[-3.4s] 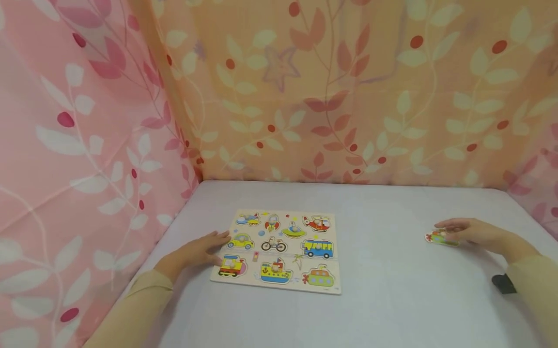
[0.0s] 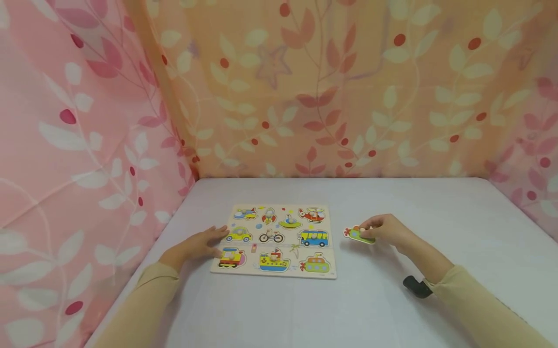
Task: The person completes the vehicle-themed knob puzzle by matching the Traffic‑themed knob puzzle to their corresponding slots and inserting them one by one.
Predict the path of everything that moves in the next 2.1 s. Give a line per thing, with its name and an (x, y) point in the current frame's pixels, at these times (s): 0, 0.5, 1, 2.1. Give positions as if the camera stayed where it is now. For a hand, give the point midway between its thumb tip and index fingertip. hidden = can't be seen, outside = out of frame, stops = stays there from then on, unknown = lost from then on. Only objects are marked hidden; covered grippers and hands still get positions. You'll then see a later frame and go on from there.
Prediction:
green submarine puzzle piece: (359, 235) (349, 239) (331, 245) (317, 263)
right hand: (359, 234) (349, 238) (331, 244) (317, 262)

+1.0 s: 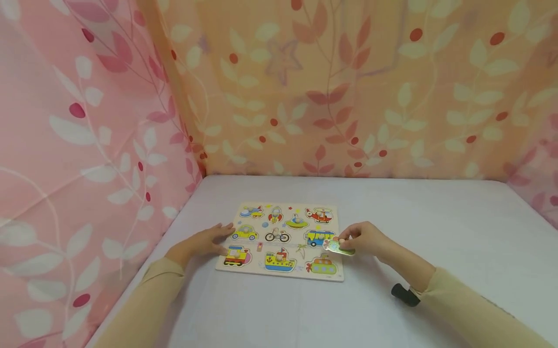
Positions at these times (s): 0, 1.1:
green submarine puzzle piece: (338, 246) (324, 265)
right hand: (338, 245) (323, 264)

